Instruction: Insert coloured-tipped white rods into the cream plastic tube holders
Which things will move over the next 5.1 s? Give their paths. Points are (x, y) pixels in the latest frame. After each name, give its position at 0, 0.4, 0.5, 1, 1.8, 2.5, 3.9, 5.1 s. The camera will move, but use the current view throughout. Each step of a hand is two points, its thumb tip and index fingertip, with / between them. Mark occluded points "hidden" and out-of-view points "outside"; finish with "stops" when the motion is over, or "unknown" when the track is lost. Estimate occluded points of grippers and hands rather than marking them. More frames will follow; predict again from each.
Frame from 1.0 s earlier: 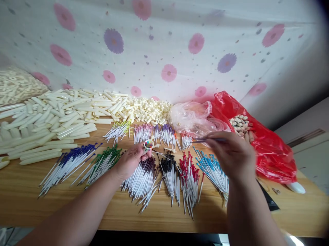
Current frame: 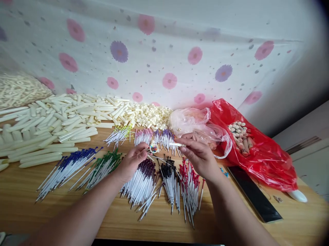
cream plastic tube holder: (153, 148) (155, 156) (155, 159) (155, 161) (160, 158) (160, 160) (163, 157) (229, 130)
cream plastic plunger insert: (176, 144) (172, 160) (173, 161) (168, 164) (169, 156) (171, 156) (170, 149) (253, 133)
left hand: (146, 152)/(149, 155) (151, 156)/(153, 157) (152, 158)/(154, 159) (155, 162)/(157, 161) (158, 162)/(155, 166) (159, 164)/(154, 170) (164, 163)/(161, 169) (159, 158)/(161, 154)
right hand: (181, 149)/(174, 142) (178, 170)/(178, 161) (179, 171)/(178, 161) (169, 174)/(166, 162) (175, 157)/(168, 152) (176, 152)/(181, 163) (169, 156)/(170, 148) (253, 133)/(250, 131)

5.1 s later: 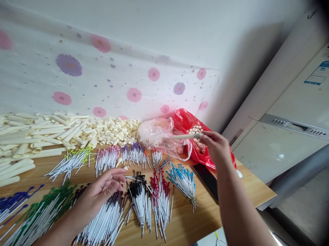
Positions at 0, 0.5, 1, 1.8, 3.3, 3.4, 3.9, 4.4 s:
left hand: (121, 180)/(126, 174) (118, 175)/(119, 175) (121, 180)/(123, 187) outside (120, 182)/(124, 175) (120, 181)/(123, 175) (120, 182)/(123, 179) (120, 183)/(123, 179)
right hand: (199, 136)/(198, 135) (199, 125)/(202, 124) (178, 122)/(176, 120) (119, 142)/(121, 140) (133, 169)/(134, 172) (132, 172)/(132, 167) (132, 173)/(135, 173) (133, 170)/(138, 176)

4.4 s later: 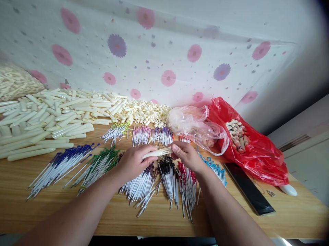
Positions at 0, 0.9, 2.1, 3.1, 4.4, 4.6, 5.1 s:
cream plastic tube holder: (157, 152) (156, 152) (155, 152) (159, 155) (145, 161) (147, 165) (121, 134)
left hand: (155, 157)/(157, 154) (154, 156)/(155, 155) (154, 156)/(153, 156) (158, 158)/(155, 162) (137, 179)/(144, 175) (140, 184)/(146, 177) (135, 137)/(132, 140)
right hand: (170, 148)/(171, 155) (165, 151)/(167, 153) (165, 148)/(168, 155) (167, 154)/(165, 151) (95, 149)/(96, 150) (94, 147)/(96, 149) (143, 149)/(145, 151)

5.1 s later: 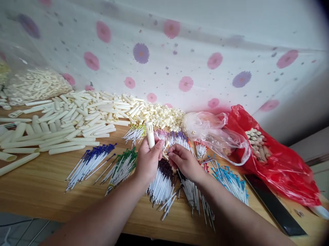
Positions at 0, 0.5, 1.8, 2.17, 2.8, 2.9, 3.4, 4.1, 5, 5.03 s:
cream plastic tube holder: (151, 137) (160, 137) (177, 164) (180, 166) (184, 157) (183, 158) (181, 155) (185, 166) (174, 161) (171, 157)
blue-tipped white rod: (164, 153) (174, 156) (217, 174) (211, 172) hidden hidden hidden hidden hidden hidden
left hand: (164, 141)/(160, 143) (173, 146)/(167, 144) (184, 166)/(184, 167) (187, 167)/(185, 167) (182, 160)/(181, 157) (182, 160)/(180, 157) (179, 157)/(178, 154) (192, 173)/(182, 169) (177, 161)/(172, 166) (176, 157)/(170, 163)
right hand: (168, 152)/(169, 155) (177, 163)/(176, 157) (226, 182)/(231, 188) (218, 177)/(218, 183) (199, 161)/(199, 162) (198, 161)/(199, 162) (197, 157)/(194, 159) (176, 140)/(171, 142) (150, 134)/(152, 137) (152, 134)/(154, 137)

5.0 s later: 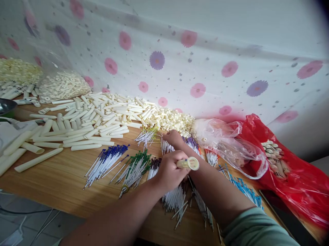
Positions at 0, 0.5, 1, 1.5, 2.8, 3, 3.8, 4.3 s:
cream plastic tube holder: (187, 163) (170, 143) (178, 150) (176, 149) (188, 161) (196, 161) stops
yellow-tipped white rod: hidden hidden (192, 157) (208, 163) hidden hidden hidden hidden
left hand: (192, 164)/(186, 169) (187, 149)/(182, 150) (195, 160)/(193, 164) (191, 156)/(187, 160) (197, 166)/(190, 160) (198, 165)/(192, 160) (199, 168)/(194, 161) (201, 169)/(196, 164)
right hand: (164, 137)/(165, 141) (184, 158)/(186, 163) (200, 154)/(195, 149) (216, 157)/(217, 160) (212, 167)/(209, 166) (213, 166)/(211, 166) (216, 165)/(215, 166) (215, 170)/(212, 170)

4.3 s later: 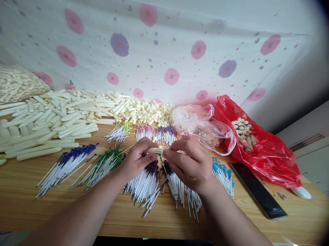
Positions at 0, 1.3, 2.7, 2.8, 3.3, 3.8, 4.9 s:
cream plastic tube holder: (154, 151) (169, 200) (128, 138) (114, 131) (142, 138) (146, 147) (153, 157)
pink-tipped white rod: hidden hidden hidden hidden (150, 154) (160, 155) (170, 158)
left hand: (157, 157)/(160, 152) (166, 220)/(163, 195) (139, 139)/(137, 147) (132, 132)/(132, 138) (156, 147)/(154, 150) (161, 156)/(160, 161) (162, 155)/(159, 156)
right hand: (168, 156)/(163, 156) (135, 148)/(133, 151) (141, 134)/(143, 135) (144, 134)/(143, 135) (164, 145)/(158, 139) (164, 151)/(164, 152) (176, 163)/(175, 166)

